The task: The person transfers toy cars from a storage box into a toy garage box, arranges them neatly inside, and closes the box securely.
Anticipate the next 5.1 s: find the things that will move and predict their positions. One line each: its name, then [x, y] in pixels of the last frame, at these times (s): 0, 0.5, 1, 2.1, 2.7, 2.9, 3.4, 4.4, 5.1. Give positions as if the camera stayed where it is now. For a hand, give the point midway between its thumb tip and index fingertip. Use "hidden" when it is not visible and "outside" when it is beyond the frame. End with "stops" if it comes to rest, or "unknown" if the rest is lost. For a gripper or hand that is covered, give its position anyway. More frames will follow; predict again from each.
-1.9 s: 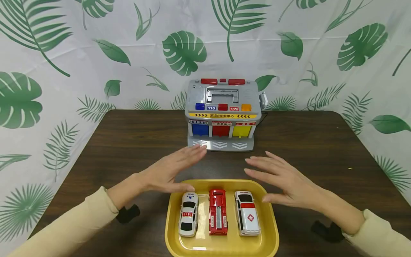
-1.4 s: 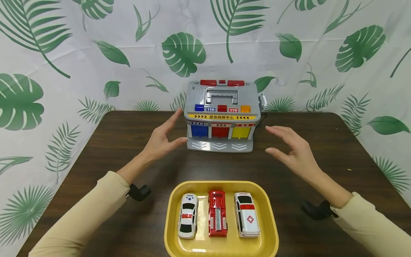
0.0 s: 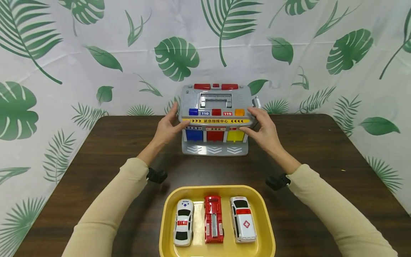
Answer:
right hand: [246, 120] [242, 119] [242, 119] [243, 121] [243, 120] [243, 120] [244, 119] [258, 156] [253, 202]

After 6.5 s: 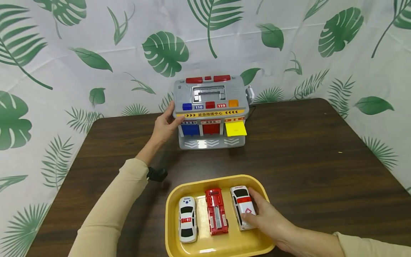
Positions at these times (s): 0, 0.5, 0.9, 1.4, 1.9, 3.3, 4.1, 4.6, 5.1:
white toy ambulance: [243, 208] [240, 208] [236, 208] [234, 209] [234, 206] [261, 131] [248, 145] [241, 145] [239, 144]
right hand: [245, 202] [241, 203] [237, 204] [237, 207] [236, 207] [264, 132] [251, 144] [244, 143] [240, 140]

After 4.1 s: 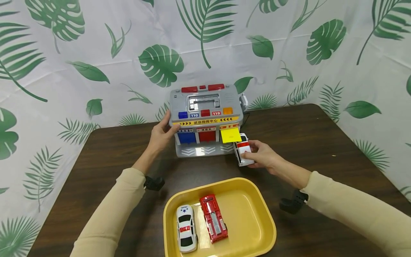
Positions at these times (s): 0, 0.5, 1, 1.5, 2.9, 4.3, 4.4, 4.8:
white toy ambulance: [243, 150] [236, 151] [234, 149] [234, 149] [231, 147] hidden hidden hidden
right hand: [246, 149] [239, 148] [235, 145] [236, 144] [238, 142] [245, 133] [246, 131] [242, 129]

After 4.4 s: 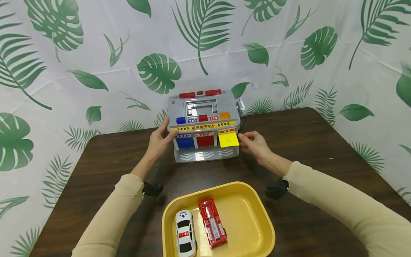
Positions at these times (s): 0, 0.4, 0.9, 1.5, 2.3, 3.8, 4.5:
right hand: [244, 135] [240, 133] [238, 136] [236, 137] [234, 138] stops

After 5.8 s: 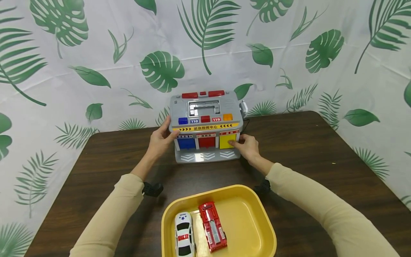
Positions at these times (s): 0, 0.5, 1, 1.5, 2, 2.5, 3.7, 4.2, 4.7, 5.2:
yellow toy garage door: [227, 141] [227, 142] [226, 141] [226, 141] [224, 139] [223, 138] [212, 140] stops
right hand: [235, 140] [235, 140] [235, 140] [235, 141] [234, 141] [235, 140] [239, 139] [249, 129] [248, 118] [227, 118]

